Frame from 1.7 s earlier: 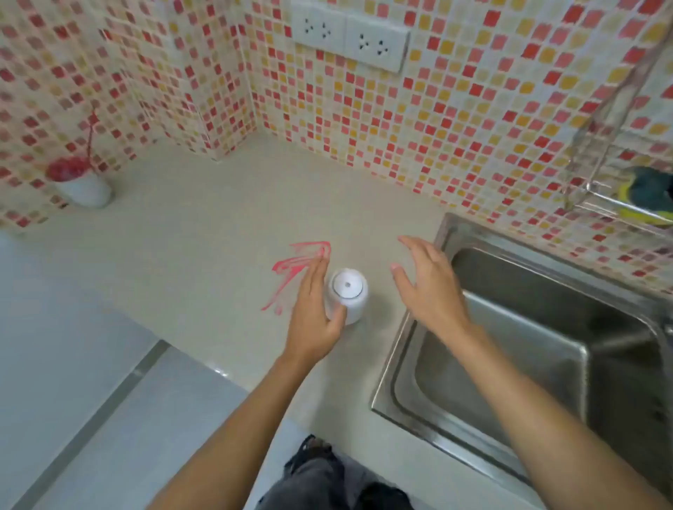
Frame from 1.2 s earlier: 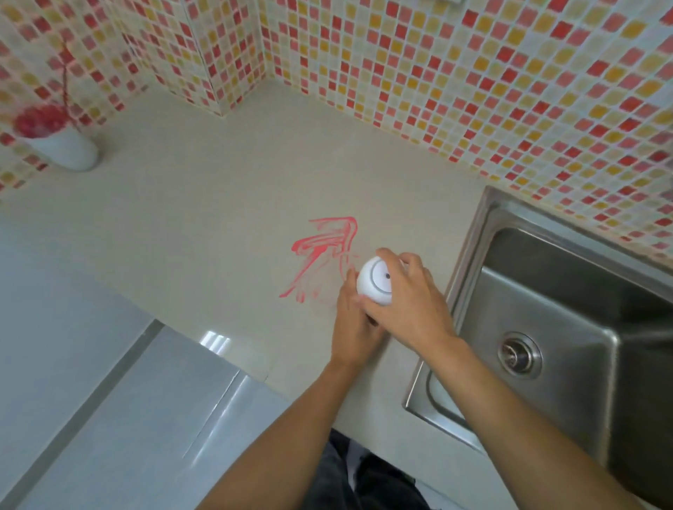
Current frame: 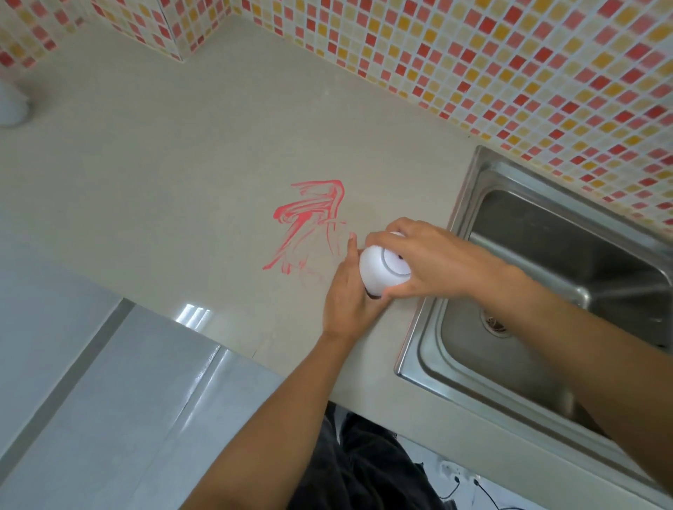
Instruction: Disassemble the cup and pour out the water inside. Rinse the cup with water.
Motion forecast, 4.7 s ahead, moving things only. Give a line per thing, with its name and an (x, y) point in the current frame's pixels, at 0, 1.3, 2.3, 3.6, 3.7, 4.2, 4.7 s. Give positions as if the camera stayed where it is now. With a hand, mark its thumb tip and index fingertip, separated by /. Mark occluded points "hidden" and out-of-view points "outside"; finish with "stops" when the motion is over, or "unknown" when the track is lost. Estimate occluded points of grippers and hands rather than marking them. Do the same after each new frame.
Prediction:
white cup lid: (384, 267) (422, 226) (414, 225) stops
clear plastic cup: (374, 293) (385, 266) (529, 333) (577, 332) (608, 324) outside outside
left hand: (401, 283)/(359, 239) (406, 286)/(370, 253) (517, 355)/(512, 306) (526, 326)/(562, 303) (564, 327)/(581, 294) outside outside
right hand: (381, 295)/(366, 243) (400, 252)/(435, 218) (594, 409)/(627, 400) (597, 407)/(624, 399) (619, 404)/(641, 397) outside outside

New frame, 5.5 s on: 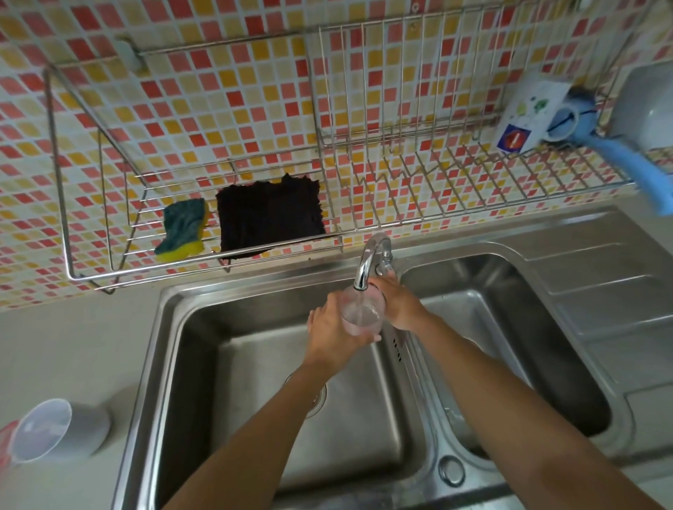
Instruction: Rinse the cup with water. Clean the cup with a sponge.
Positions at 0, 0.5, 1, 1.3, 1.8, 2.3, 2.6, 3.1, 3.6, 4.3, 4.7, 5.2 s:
clear plastic cup: (361, 311) (349, 308) (356, 308) (364, 308) (350, 314) (331, 357) (328, 378) (322, 389) (303, 393) (193, 339) (146, 345) (137, 350)
yellow and green sponge: (183, 230) (183, 230) (183, 230) (183, 230) (183, 230) (183, 230) (183, 230) (183, 230) (183, 230) (183, 230) (164, 221) (141, 314)
left hand: (382, 336)/(351, 299) (369, 334)/(345, 296) (377, 332)/(348, 296) (385, 331)/(353, 296) (370, 337)/(337, 302) (334, 387)/(314, 347) (325, 404)/(311, 365) (309, 391)/(322, 372) (287, 404)/(299, 370) (198, 372)/(169, 331) (142, 370)/(129, 328) (144, 379)/(115, 328)
right hand: (374, 301)/(362, 289) (388, 269)/(389, 273) (389, 269)/(389, 275) (389, 270)/(389, 275) (388, 309)/(400, 287) (400, 370)/(403, 342) (404, 377)/(404, 343) (405, 378)/(403, 343) (405, 377)/(405, 340) (179, 279)/(171, 259) (153, 238)/(160, 225) (146, 296)/(114, 294)

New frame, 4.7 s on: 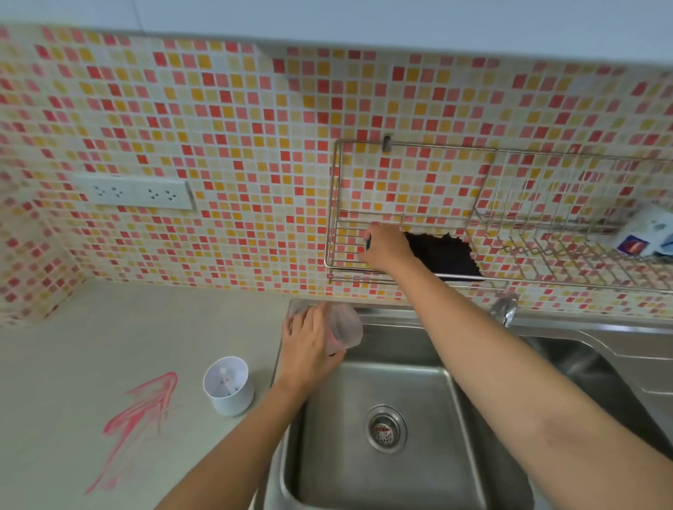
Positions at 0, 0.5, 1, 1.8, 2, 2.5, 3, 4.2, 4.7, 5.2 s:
clear plastic cup: (342, 327) (336, 329) (372, 328) (382, 322) (386, 325) (384, 329) (379, 324) (381, 343) (384, 328) (381, 338)
yellow and green sponge: (368, 244) (375, 298) (411, 333) (406, 353) (404, 331) (393, 344) (401, 349) (393, 347) (393, 342) (390, 347)
left hand: (338, 344)/(329, 311) (334, 352)/(325, 308) (370, 351)/(366, 304) (386, 340)/(380, 294) (389, 342)/(385, 296) (390, 349)/(388, 299) (386, 344)/(373, 298) (388, 364)/(392, 318) (397, 357)/(385, 301) (387, 356)/(384, 311)
right hand: (360, 253)/(365, 246) (388, 286)/(370, 280) (399, 345)/(406, 319) (401, 345)/(390, 342) (409, 338)/(397, 333) (406, 360)/(397, 344) (393, 344)/(383, 331) (412, 366)/(391, 354) (406, 354)/(397, 343) (401, 359)/(384, 352)

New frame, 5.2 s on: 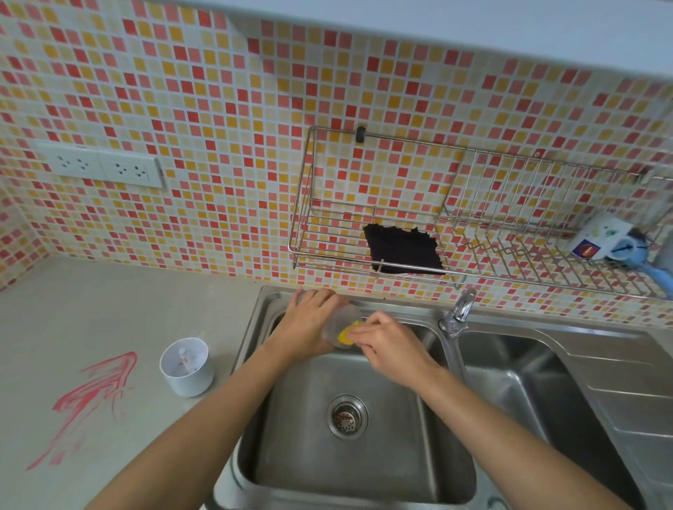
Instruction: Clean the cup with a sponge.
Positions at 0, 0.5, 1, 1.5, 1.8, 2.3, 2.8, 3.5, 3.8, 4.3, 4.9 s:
yellow and green sponge: (349, 334) (350, 331) (356, 333) (356, 325) (366, 327) (367, 327) (364, 333) (354, 328) (349, 335) (361, 353) (360, 334)
left hand: (346, 342)/(346, 299) (339, 344)/(351, 304) (343, 344)/(353, 300) (358, 344)/(345, 289) (350, 346)/(355, 296) (348, 353)/(363, 306) (351, 353)/(365, 305) (353, 335)/(354, 288) (346, 342)/(356, 297) (350, 345)/(357, 300) (352, 340)/(363, 295)
right hand: (359, 346)/(342, 338) (362, 351)/(344, 341) (368, 352)/(354, 341) (365, 339)/(350, 326) (379, 345)/(358, 338) (382, 354)/(360, 345) (379, 361)/(361, 346) (367, 336)/(348, 330) (362, 343)/(343, 332) (359, 342)/(345, 334) (372, 342)/(356, 333)

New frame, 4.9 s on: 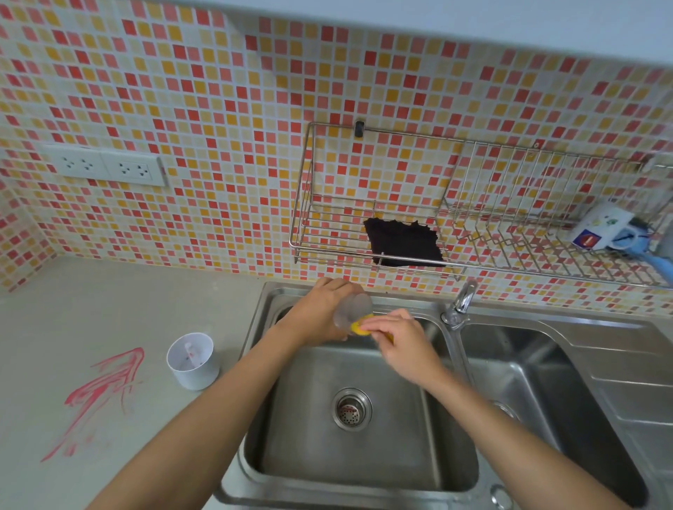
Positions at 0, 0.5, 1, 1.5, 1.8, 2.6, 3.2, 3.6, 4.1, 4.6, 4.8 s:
clear plastic cup: (352, 312) (359, 310) (350, 316) (352, 315) (348, 315) (346, 315) (350, 319) (349, 313) (340, 313) (337, 329) (336, 320)
yellow and green sponge: (362, 326) (366, 315) (362, 313) (362, 315) (360, 329) (361, 311) (359, 318) (361, 321) (348, 323) (348, 332) (343, 341)
left hand: (354, 333)/(364, 288) (368, 340)/(364, 281) (353, 339)/(360, 289) (352, 338)/(363, 288) (348, 341)/(360, 290) (347, 338)/(355, 290) (349, 343)/(362, 296) (355, 338)/(358, 284) (343, 339)/(346, 289) (338, 354)/(347, 302) (336, 347)/(347, 295)
right hand: (374, 334)/(358, 325) (374, 333)/(364, 318) (377, 330)/(359, 320) (377, 333)/(358, 323) (367, 353)/(353, 335) (375, 326)/(356, 319) (376, 338)/(358, 327) (371, 338)/(359, 327) (361, 330)/(342, 323) (364, 348)/(343, 337) (351, 344)/(335, 332)

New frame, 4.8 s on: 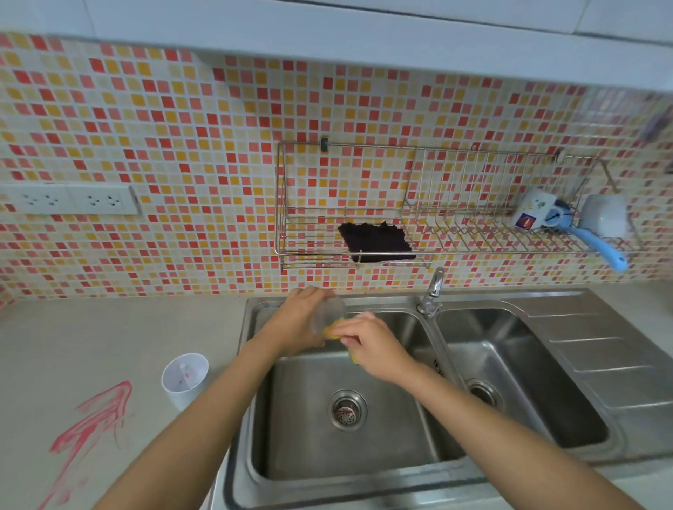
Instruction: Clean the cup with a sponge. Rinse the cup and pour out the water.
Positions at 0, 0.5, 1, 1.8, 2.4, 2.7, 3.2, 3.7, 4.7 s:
clear plastic cup: (327, 317) (323, 325) (324, 323) (318, 317) (317, 315) (314, 312) (310, 309) (297, 296) (329, 321)
yellow and green sponge: (336, 333) (344, 353) (346, 348) (339, 344) (330, 325) (326, 325) (347, 318) (341, 244) (321, 245)
left hand: (330, 341)/(334, 292) (326, 348)/(329, 300) (325, 346)/(329, 299) (320, 336)/(322, 291) (318, 336)/(320, 288) (316, 334)/(318, 286) (319, 331)/(310, 280) (312, 317)/(290, 270) (340, 340)/(323, 304)
right hand: (344, 336)/(328, 327) (339, 345)/(325, 336) (340, 342)/(326, 333) (335, 339)/(321, 327) (338, 330)/(321, 320) (337, 326)/(320, 321) (346, 316)/(334, 308) (341, 230)/(340, 225) (385, 283)/(377, 277)

